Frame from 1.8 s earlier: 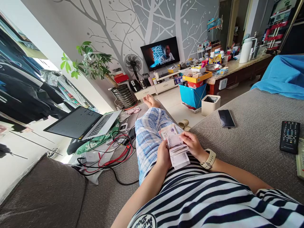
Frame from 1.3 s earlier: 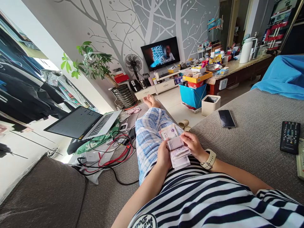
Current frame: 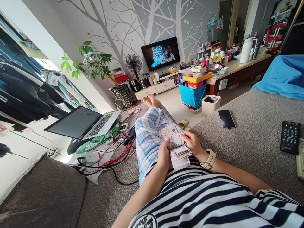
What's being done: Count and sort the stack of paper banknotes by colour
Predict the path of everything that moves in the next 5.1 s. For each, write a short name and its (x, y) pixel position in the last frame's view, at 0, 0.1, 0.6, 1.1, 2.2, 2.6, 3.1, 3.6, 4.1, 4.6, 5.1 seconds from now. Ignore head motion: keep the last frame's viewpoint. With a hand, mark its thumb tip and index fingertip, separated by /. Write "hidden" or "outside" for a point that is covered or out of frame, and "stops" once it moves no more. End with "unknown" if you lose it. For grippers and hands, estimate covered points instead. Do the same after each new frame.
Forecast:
right hand: (181, 135)/(185, 142) (181, 135)/(186, 142) (181, 136)/(183, 142) (181, 136)/(180, 140) (181, 136)/(181, 141) stops

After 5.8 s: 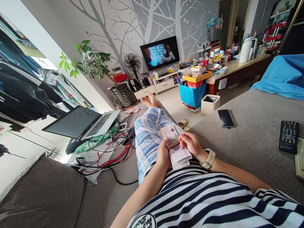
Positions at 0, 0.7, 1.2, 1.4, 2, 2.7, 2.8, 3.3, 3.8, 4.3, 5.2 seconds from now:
right hand: (181, 135)/(180, 142) (177, 138)/(183, 139) (179, 135)/(185, 142) (179, 135)/(185, 142) (179, 136)/(184, 142) (181, 135)/(182, 141) (181, 135)/(181, 142) (180, 136)/(181, 143) (176, 140)/(180, 143) (176, 137)/(182, 140) (177, 137)/(182, 142)

